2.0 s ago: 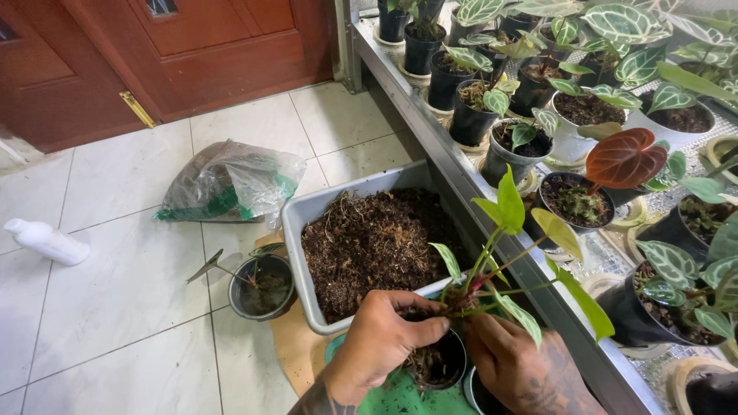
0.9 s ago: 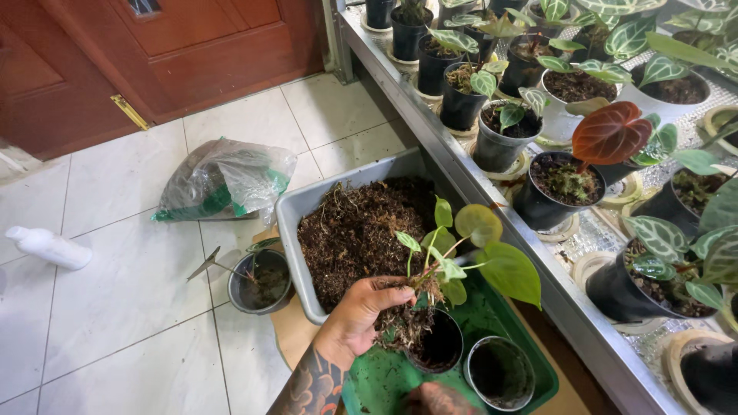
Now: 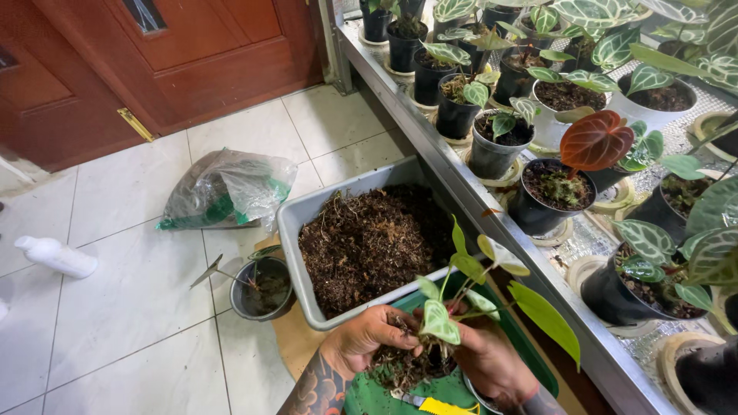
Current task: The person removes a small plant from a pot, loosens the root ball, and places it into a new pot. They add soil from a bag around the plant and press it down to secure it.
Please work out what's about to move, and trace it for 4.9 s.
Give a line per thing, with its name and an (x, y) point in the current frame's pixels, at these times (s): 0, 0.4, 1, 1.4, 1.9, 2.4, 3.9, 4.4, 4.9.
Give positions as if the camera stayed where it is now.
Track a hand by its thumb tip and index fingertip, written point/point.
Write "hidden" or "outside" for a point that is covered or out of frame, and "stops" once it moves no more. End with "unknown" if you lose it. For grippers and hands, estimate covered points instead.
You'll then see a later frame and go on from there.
large leafy anthurium cutting: (484, 288) (493, 272) (511, 186) (433, 190) (391, 182) (409, 155) (240, 288) (237, 284) (240, 279)
small two-leaf plant with root ball: (415, 344) (418, 343) (352, 243) (340, 245) (332, 230) (311, 204) (352, 228) stops
left hand: (410, 338)/(420, 332) (406, 340)/(418, 328) (350, 256)/(343, 248) (334, 253)/(328, 248) (337, 240)/(333, 236) (313, 214)/(307, 215) (242, 315)/(242, 306) (247, 310)/(246, 307) (252, 309)/(258, 301)
right hand: (449, 319)/(434, 311) (467, 306)/(462, 300) (469, 221)/(472, 209) (410, 223)/(410, 216) (384, 220)/(370, 201) (384, 187)/(387, 183) (252, 306)/(251, 299) (263, 300)/(260, 290) (370, 328)/(361, 314)

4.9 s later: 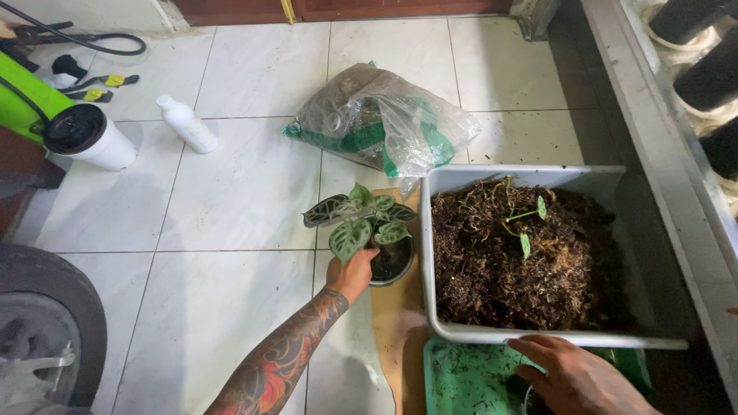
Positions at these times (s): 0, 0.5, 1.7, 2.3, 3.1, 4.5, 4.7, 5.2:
large leafy anthurium cutting: (364, 225) (354, 226) (361, 227) (366, 221) (432, 211) (570, 229) stops
dark-leaved plant cutting: (327, 212) (321, 215) (323, 226) (310, 217) (373, 181) hidden hidden hidden
clear plastic bag with green stripe: (381, 121) (381, 121) (381, 121) (381, 121) (381, 121) (377, 115) (367, 113) (382, 140)
left hand: (367, 262)/(375, 256) (373, 252)/(367, 249) (388, 252)/(373, 239) (383, 238)/(369, 225) (435, 236)/(430, 220) (412, 129)/(409, 132) (378, 117)/(376, 123) (393, 110)/(397, 107)
right hand: (522, 377)/(507, 346) (636, 391)/(634, 365) (662, 404)/(656, 370) (682, 410)/(679, 372) outside (463, 224)/(459, 222) (413, 161)/(404, 152) (378, 141)/(372, 133)

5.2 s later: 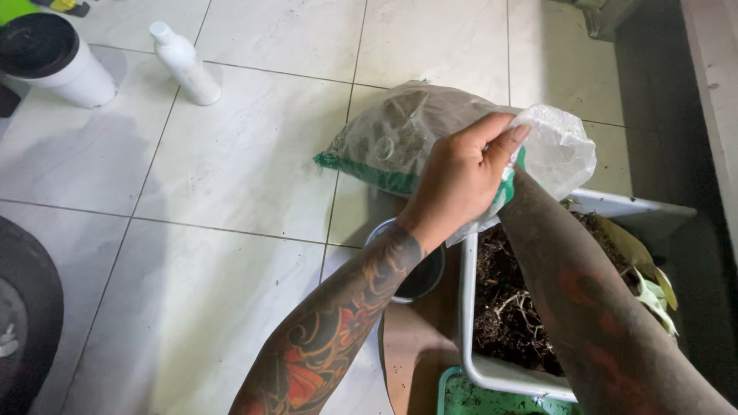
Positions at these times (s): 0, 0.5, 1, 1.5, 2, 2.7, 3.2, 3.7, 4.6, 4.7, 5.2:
clear plastic bag with green stripe: (444, 138) (440, 140) (446, 128) (488, 150) (459, 141) (443, 133) (470, 133) (469, 140) (491, 146) stops
clump of green-brown moss: hidden hidden hidden hidden (560, 141) (570, 147) (580, 166) (428, 236) (393, 260) (389, 251) (390, 242)
left hand: (528, 133)/(526, 126) (530, 128)/(540, 122) (520, 95)/(526, 72) (526, 85)/(536, 72) (546, 55)/(557, 42) (528, 47)/(541, 40) (508, 38)/(518, 26) (542, 72)/(541, 58) (497, 144)/(486, 107) (437, 148)/(428, 121) (368, 224)/(362, 214)
right hand: (443, 141)/(436, 128) (456, 126)/(450, 112) (480, 93)/(476, 77) (519, 156)/(511, 141) (546, 137)/(543, 135) (582, 141)/(572, 138) (616, 162)/(597, 156) (420, 238)/(419, 224) (404, 267)/(400, 266) (405, 270)/(403, 270) (406, 251)/(393, 244)

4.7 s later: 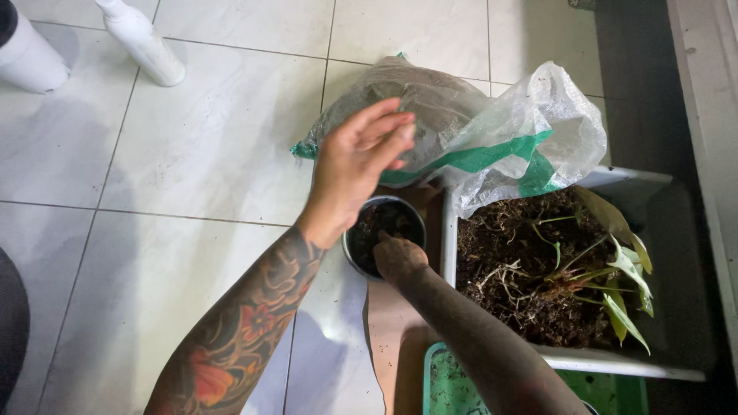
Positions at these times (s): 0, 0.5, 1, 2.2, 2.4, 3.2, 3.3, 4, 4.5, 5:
clear plastic bag with green stripe: (455, 133) (455, 133) (455, 131) (430, 135) (437, 101) (450, 121) (451, 116) (440, 109) (455, 104) (458, 134)
round grey plastic pot: (384, 237) (384, 237) (384, 237) (384, 237) (384, 237) (384, 237) (384, 237) (384, 237) (384, 237) (394, 262)
clump of green moss: hidden hidden hidden hidden hidden (512, 113) (533, 111) (474, 89) (625, 118) (575, 241)
left hand: (403, 135)/(395, 106) (344, 215)/(337, 204) (518, 155)/(488, 143) (444, 180)/(448, 145) (445, 133)/(451, 123) (455, 152)/(456, 122) (450, 141)/(451, 116) (461, 176)/(477, 182) (477, 124)/(490, 130) (356, 257)/(336, 241)
right hand: (385, 259)/(384, 259) (385, 240)/(372, 233) (436, 239)/(431, 235) (457, 119)/(453, 106) (453, 98)/(446, 83) (509, 103)/(524, 85) (539, 106)/(539, 100) (491, 91)/(497, 57) (650, 118)/(631, 109) (586, 243)/(575, 232)

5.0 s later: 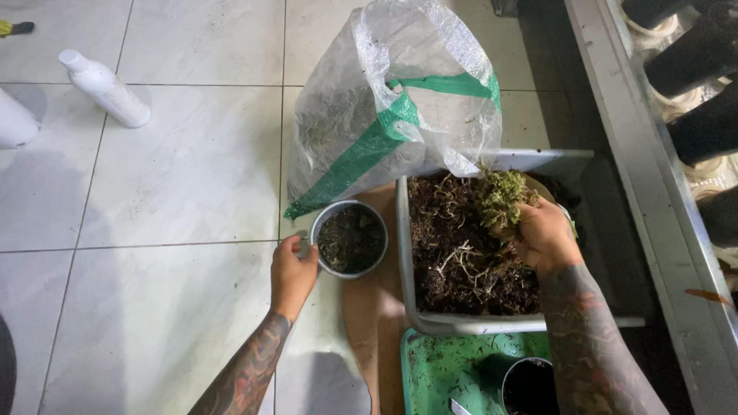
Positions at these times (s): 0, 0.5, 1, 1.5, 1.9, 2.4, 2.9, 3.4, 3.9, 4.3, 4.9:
round grey plastic pot: (349, 239) (348, 237) (346, 245) (367, 309) (451, 362) outside outside outside outside (600, 410) (598, 398)
clump of green moss: (505, 202) (483, 215) (365, 238) (351, 303) (428, 357) outside outside outside outside (581, 406) (587, 395)
left hand: (316, 240)/(297, 228) (327, 256)/(327, 243) (318, 262)/(321, 245) (331, 324)/(336, 310) (407, 372)/(417, 354) outside/(622, 397) outside/(637, 414) (600, 400)/(603, 390) (578, 411)/(582, 401) (578, 393)/(582, 384) (583, 380)/(574, 351)
right hand: (513, 201)/(505, 194) (490, 219)/(484, 202) (380, 240)/(377, 223) (369, 307)/(360, 287) (444, 366)/(433, 340) outside/(651, 394) outside outside/(620, 401) outside/(580, 408) (594, 414)/(581, 387) (602, 411)/(592, 365)

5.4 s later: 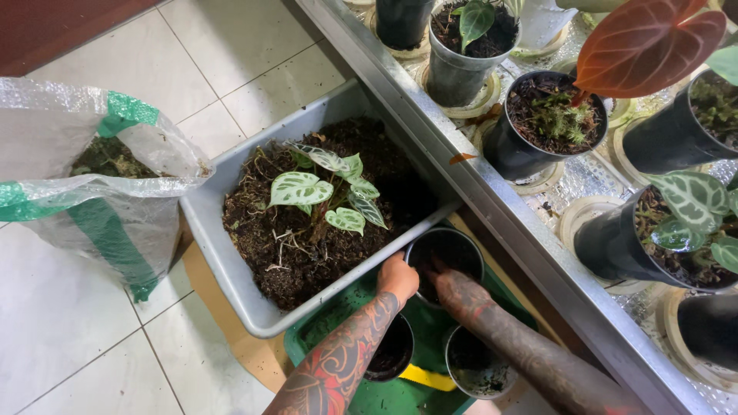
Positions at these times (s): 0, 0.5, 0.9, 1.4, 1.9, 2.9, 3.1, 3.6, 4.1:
clear plastic bag with green stripe: (98, 179) (98, 179) (98, 179) (98, 179) (98, 179) (98, 179) (98, 179) (106, 163) (96, 170)
clump of green moss: (430, 272) (425, 271) (436, 268) (430, 275) (430, 271) (431, 271) (426, 268) (435, 285) (414, 301)
left hand: (411, 270)/(408, 259) (410, 293)/(408, 278) (363, 367)/(362, 341) outside outside/(247, 403) (112, 345)/(105, 291) (64, 302)/(44, 251) (97, 214)/(96, 190) (140, 256)/(149, 248)
right hand: (439, 286)/(425, 274) (437, 279)/(432, 277) (452, 268)/(441, 254) (440, 285)/(411, 271) (457, 270)/(432, 255) (454, 258)/(440, 250) (449, 264)/(437, 252) (456, 276)/(449, 261) (383, 234)/(374, 218)

